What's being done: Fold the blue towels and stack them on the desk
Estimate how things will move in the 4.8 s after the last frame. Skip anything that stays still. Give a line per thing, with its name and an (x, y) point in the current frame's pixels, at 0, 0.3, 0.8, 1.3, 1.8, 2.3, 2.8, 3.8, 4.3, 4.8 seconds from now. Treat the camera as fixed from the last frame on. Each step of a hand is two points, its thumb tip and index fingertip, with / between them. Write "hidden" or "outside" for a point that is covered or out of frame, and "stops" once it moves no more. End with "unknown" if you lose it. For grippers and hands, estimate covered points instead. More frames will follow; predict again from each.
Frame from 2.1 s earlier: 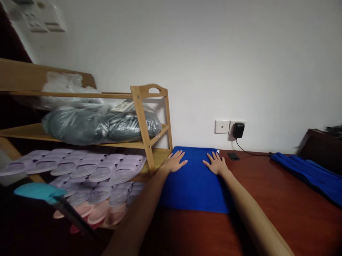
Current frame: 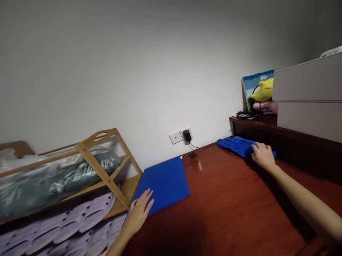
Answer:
blue microfiber towel: (239, 148) (237, 150) (231, 162) (222, 227) (232, 248) outside (225, 233) (263, 211) (262, 214) (238, 237)
left hand: (152, 201)/(154, 191) (158, 206)/(161, 194) (193, 214)/(199, 209) (197, 205)/(207, 190) (204, 229)/(206, 214) (198, 243)/(204, 232) (192, 189)/(193, 195) (258, 229)/(245, 199) (256, 222)/(233, 193) outside/(197, 222)
right hand: (254, 153)/(252, 147) (246, 156)/(246, 154) (242, 175)/(242, 170) outside/(255, 234) outside/(275, 236) (290, 238)/(278, 229) (267, 196)/(270, 200) (271, 184)/(260, 173) (261, 183)/(253, 171) (260, 186)/(254, 173)

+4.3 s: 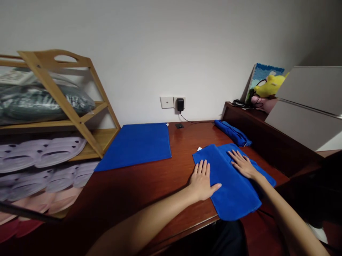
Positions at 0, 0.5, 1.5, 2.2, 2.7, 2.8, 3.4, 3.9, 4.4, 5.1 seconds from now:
blue microfiber towel: (230, 180) (208, 191) (172, 201) (177, 199) (176, 194) (176, 191) (175, 194) (174, 195) (172, 196) (174, 200)
left hand: (222, 185)/(209, 164) (174, 209)/(174, 179) (108, 196)/(109, 176) (96, 185)/(88, 191) (90, 168)/(85, 174) (96, 165)/(91, 170) (121, 182)/(120, 166) (103, 221)/(104, 193) outside/(98, 219) (75, 232)/(75, 198)
right hand: (232, 162)/(229, 152) (231, 163)/(228, 154) (224, 157)/(222, 148) (227, 147)/(228, 148) (228, 141)/(227, 142) (227, 140)/(226, 141) (217, 150)/(217, 143) (226, 162)/(224, 152) (236, 180)/(231, 165) unknown

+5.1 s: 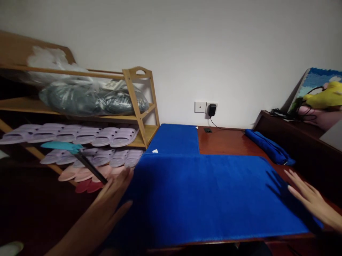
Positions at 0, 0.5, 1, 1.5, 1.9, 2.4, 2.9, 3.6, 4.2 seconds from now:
blue microfiber towel: (206, 197) (200, 182) (201, 185) (204, 189) stops
left hand: (135, 196)/(138, 171) (150, 153)/(151, 152) (151, 145)/(149, 146) (166, 162)/(165, 151) (150, 179)/(151, 162) (139, 214)/(142, 189) (133, 216)/(138, 190) (173, 206)/(176, 185) (201, 207)/(201, 185)

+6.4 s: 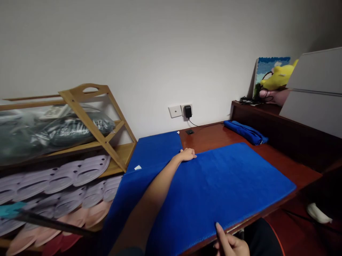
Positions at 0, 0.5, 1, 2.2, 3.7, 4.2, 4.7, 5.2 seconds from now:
blue microfiber towel: (203, 192) (205, 195) (214, 191) (222, 133) (227, 189) (224, 188) stops
left hand: (196, 157)/(194, 158) (200, 154)/(196, 153) (205, 140)/(203, 137) (192, 100)/(191, 98) (179, 212)/(183, 214) (194, 154)/(195, 156) (200, 147)/(200, 146) (208, 150)/(206, 147)

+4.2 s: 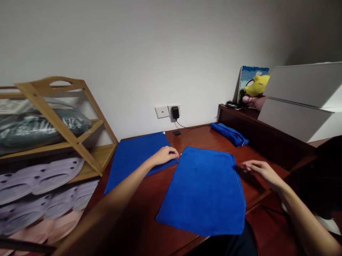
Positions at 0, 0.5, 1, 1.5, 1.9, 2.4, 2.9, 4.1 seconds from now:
blue microfiber towel: (205, 190) (205, 188) (207, 188) (204, 182) (205, 182) (205, 177) (206, 189) (160, 184)
left hand: (177, 156)/(179, 159) (186, 149)/(187, 148) (194, 152)/(192, 149) (186, 145)/(185, 144) (195, 152)/(192, 144) (196, 210)/(201, 186) (186, 185)/(191, 176) (110, 135)/(112, 131)
right hand: (247, 166)/(241, 170) (227, 155)/(227, 154) (233, 158)/(233, 156) (225, 148)/(222, 145) (208, 151)/(210, 144) (221, 224)/(211, 195) (235, 179)/(228, 175) (213, 123)/(209, 123)

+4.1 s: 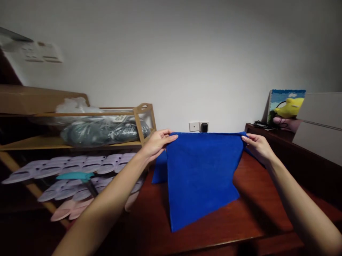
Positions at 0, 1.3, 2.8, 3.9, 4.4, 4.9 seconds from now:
blue microfiber towel: (202, 174) (180, 159) stops
left hand: (179, 138)/(177, 136) (163, 135)/(164, 135) (156, 180)/(170, 172) (157, 174)/(161, 172) (148, 181)/(154, 179) (173, 169)/(172, 162)

